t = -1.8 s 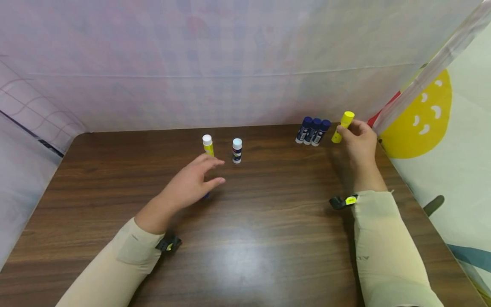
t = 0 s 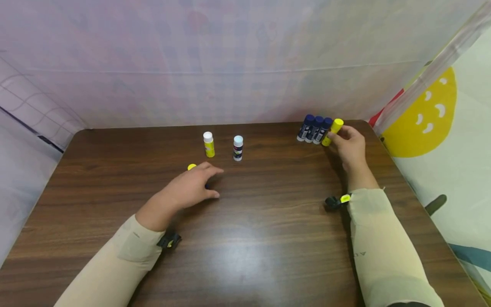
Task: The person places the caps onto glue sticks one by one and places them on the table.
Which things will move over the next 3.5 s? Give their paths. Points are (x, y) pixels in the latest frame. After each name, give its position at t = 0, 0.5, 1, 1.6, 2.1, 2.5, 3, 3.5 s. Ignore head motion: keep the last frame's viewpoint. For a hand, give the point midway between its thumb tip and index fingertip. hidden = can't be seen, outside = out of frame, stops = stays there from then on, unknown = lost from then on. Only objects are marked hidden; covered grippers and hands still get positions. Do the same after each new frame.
dark blue cap: (207, 191) (207, 191) (205, 188) (205, 188) (205, 188) (207, 187) (210, 183) (212, 179)
left hand: (230, 182) (224, 190) (219, 192) (219, 191) (219, 191) (220, 190) (224, 185) (226, 181)
right hand: (335, 131) (334, 132) (334, 131) (334, 131) (333, 130) (335, 129) (344, 125) (349, 121)

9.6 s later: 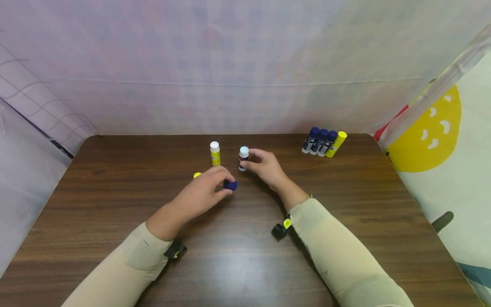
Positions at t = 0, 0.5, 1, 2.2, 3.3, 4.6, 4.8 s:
dark blue cap: (231, 185) (231, 183) (229, 178) (226, 165) stops
left hand: (240, 187) (241, 185) (240, 180) (235, 168) (233, 167) (237, 168) (237, 169)
right hand: (248, 159) (248, 158) (247, 159) (248, 158) (246, 168) stops

